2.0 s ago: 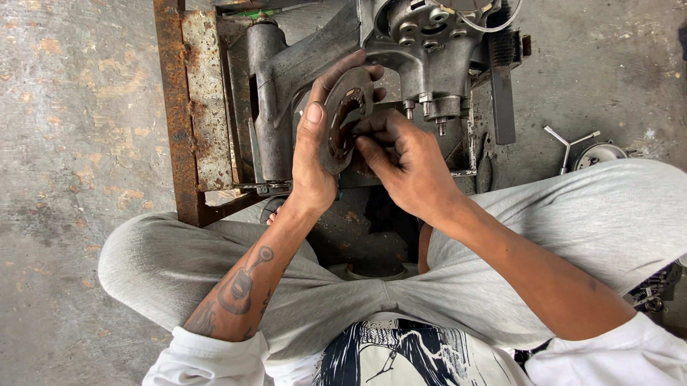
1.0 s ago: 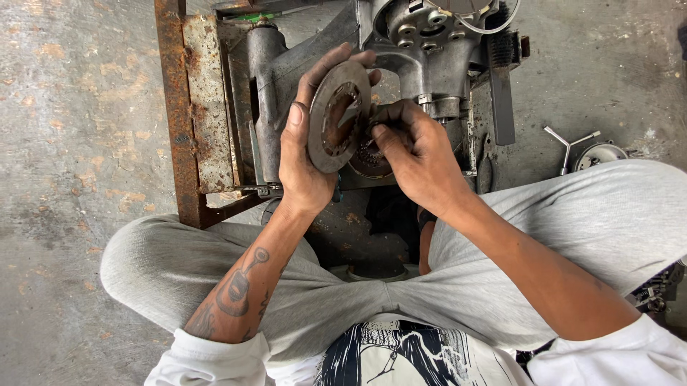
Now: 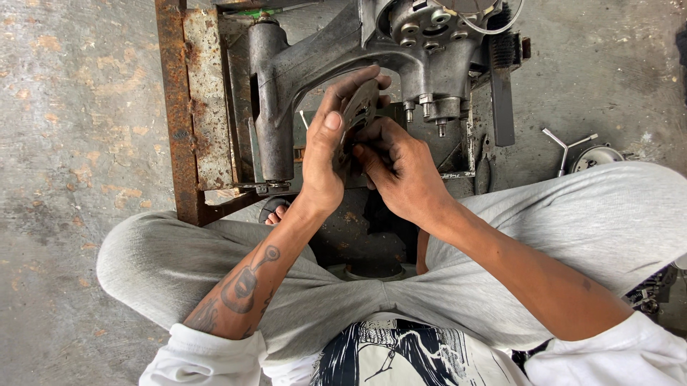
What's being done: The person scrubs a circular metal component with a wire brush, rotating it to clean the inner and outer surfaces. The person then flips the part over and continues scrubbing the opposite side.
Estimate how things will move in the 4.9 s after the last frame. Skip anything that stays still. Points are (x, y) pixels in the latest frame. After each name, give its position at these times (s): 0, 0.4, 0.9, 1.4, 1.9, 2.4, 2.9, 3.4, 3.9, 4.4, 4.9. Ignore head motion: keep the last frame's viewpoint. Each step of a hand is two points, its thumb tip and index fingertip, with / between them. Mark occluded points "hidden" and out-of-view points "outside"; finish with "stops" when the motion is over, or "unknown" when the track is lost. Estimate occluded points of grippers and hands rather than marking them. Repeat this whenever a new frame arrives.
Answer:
toothed metal clutch plate ring: (355, 129) (345, 117) (340, 113) (348, 122) (353, 124) (341, 114) (346, 121) (341, 121) (344, 125) (328, 116) (339, 120)
small dark abrasive scrubber: (351, 143) (364, 129) (373, 120) (350, 136) (355, 132) (373, 121) (351, 136) (355, 130) (349, 142) (358, 132) (355, 131)
left hand: (336, 117)/(373, 73) (313, 105)/(359, 59) (291, 105)/(349, 45) (319, 110)/(361, 65) (328, 113)/(372, 66) (298, 108)/(348, 48) (316, 111)/(358, 62) (311, 111)/(356, 58) (316, 110)/(361, 64) (291, 106)/(332, 50) (306, 108)/(352, 60)
right hand: (356, 148)/(361, 151) (369, 133)/(369, 130) (379, 125)/(377, 128) (359, 143)/(356, 132) (363, 138)/(364, 137) (380, 125)/(377, 126) (357, 144)/(360, 135) (361, 137)/(362, 134) (353, 148)/(356, 146) (363, 138)/(365, 138) (363, 137)/(362, 130)

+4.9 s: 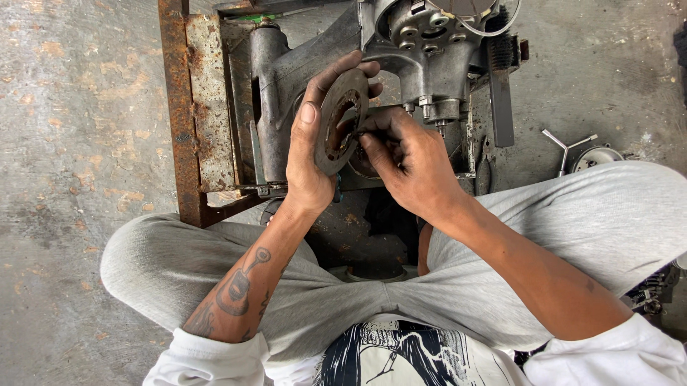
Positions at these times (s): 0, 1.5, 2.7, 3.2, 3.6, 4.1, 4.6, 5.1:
toothed metal clutch plate ring: (341, 121) (331, 114) (353, 130) (342, 111) (350, 121) (349, 122) (340, 119) (346, 121)
small dark abrasive scrubber: (357, 133) (361, 133) (350, 146) (368, 124) (355, 135) (357, 135) (369, 121) (351, 142)
left hand: (310, 109)/(354, 63) (295, 106)/(332, 52) (332, 118)/(368, 75) (295, 108)/(345, 46) (323, 113)/(362, 65) (323, 117)/(360, 65) (302, 111)/(350, 57) (315, 115)/(356, 64)
right hand: (365, 138)/(364, 131) (366, 140)/(371, 140) (356, 149)/(359, 148) (375, 129)/(373, 127) (359, 141)/(362, 134) (362, 140)/(365, 128) (375, 126)/(379, 126) (356, 151)/(357, 139)

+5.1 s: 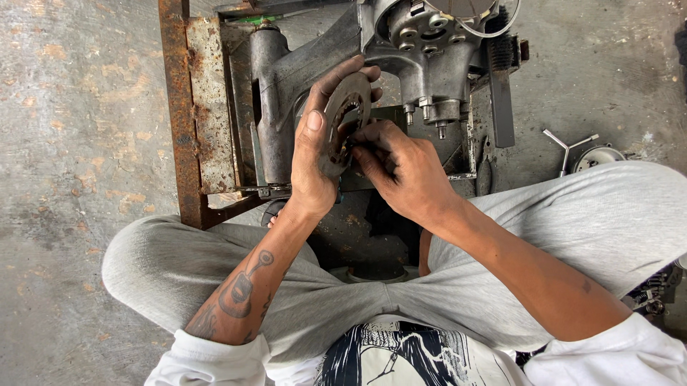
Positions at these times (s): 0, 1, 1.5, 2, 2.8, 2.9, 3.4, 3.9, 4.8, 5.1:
small dark abrasive scrubber: (351, 144) (349, 147) (346, 149) (346, 151) (376, 120) (370, 124) (349, 144) (350, 142) (349, 142) (346, 147)
left hand: (315, 117)/(356, 66) (335, 127)/(371, 79) (317, 122)/(355, 70) (334, 127)/(367, 77) (300, 117)/(352, 53) (304, 114)/(349, 59) (321, 118)/(358, 68) stops
right hand: (356, 152)/(357, 140) (354, 152)/(354, 150) (351, 156)/(353, 149) (349, 155)/(347, 152) (381, 124)/(378, 124) (374, 130)/(371, 119) (354, 149)/(355, 142) (355, 147)/(357, 142) (354, 147)/(355, 146) (351, 153)/(355, 153)

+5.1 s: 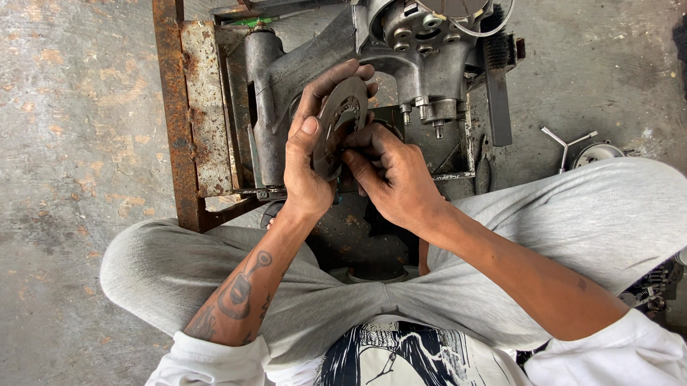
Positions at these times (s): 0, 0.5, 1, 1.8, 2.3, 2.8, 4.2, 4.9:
toothed metal clutch plate ring: (340, 128) (326, 120) (335, 120) (344, 132) (341, 127) (345, 133) (337, 126) (341, 131)
small dark abrasive scrubber: (341, 149) (354, 143) (364, 127) (341, 151) (347, 139) (340, 151) (346, 145) (343, 152)
left hand: (313, 122)/(350, 72) (291, 121)/(327, 57) (282, 119)/(342, 53) (320, 120)/(354, 77) (311, 120)/(347, 67) (321, 128)/(357, 80) (307, 118)/(348, 66) (315, 121)/(354, 74)
right hand: (347, 155)/(350, 155) (361, 146)/(357, 147) (373, 131)/(371, 134) (347, 154)/(348, 153) (353, 144)/(351, 141) (345, 155)/(349, 157) (352, 151)/(351, 142) (347, 157)/(348, 150)

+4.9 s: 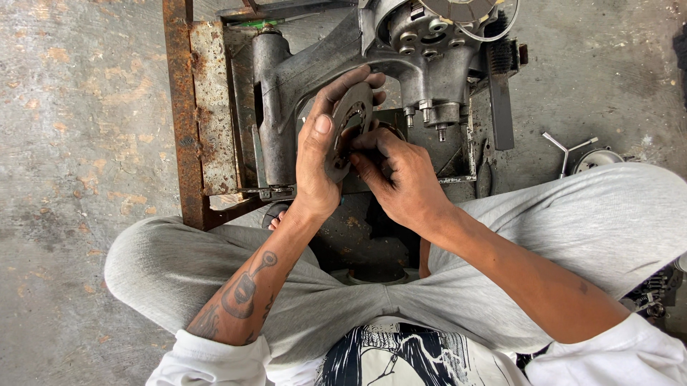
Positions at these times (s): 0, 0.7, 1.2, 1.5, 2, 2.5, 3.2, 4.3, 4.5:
toothed metal clutch plate ring: (349, 131) (340, 124) (350, 131) (348, 128) (348, 127) (353, 131) (350, 131) (338, 122) (344, 118)
small dark abrasive scrubber: (349, 152) (351, 151) (347, 151) (347, 151) (351, 146) (347, 152) (346, 152) (358, 144) (369, 132)
left hand: (324, 120)/(362, 75) (312, 114)/(349, 65) (326, 122)/(361, 75) (323, 120)/(359, 73) (324, 122)/(357, 69) (333, 128)/(364, 78) (334, 125)/(365, 72) (306, 121)/(340, 60) (299, 121)/(348, 56)
right hand: (352, 157)/(354, 151) (358, 156)/(355, 149) (351, 158)/(350, 151) (352, 156)/(354, 154) (356, 151)/(358, 151) (352, 158)/(351, 155) (352, 153)/(351, 155) (364, 147)/(356, 149) (375, 135)/(369, 135)

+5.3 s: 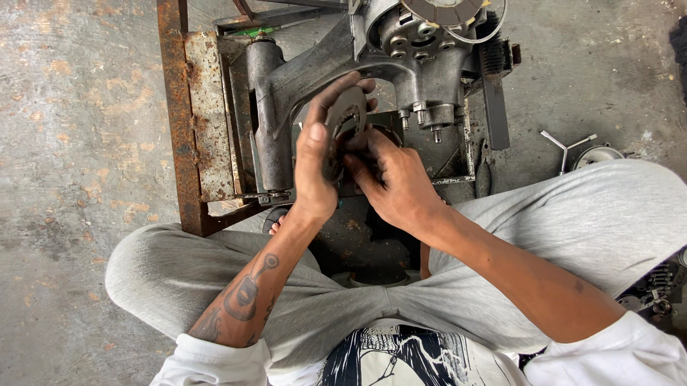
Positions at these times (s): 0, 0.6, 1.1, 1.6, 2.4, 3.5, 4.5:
toothed metal clutch plate ring: (345, 134) (334, 126) (325, 123) (325, 125) (325, 127) (313, 122) (311, 123)
small dark abrasive scrubber: (342, 153) (346, 143) (373, 126) (373, 124) (342, 165) (333, 163) (336, 152)
left hand: (317, 129)/(353, 81) (305, 121)/(340, 72) (268, 98)/(328, 62) (267, 98)/(328, 65) (268, 99)/(331, 67) (254, 96)/(312, 64) (259, 101)/(311, 66)
right hand: (349, 158)/(348, 150) (351, 148)/(355, 150) (382, 128)/(372, 127) (381, 125)/(381, 118) (347, 164)/(347, 157) (337, 169)/(337, 152) (338, 158)/(340, 146)

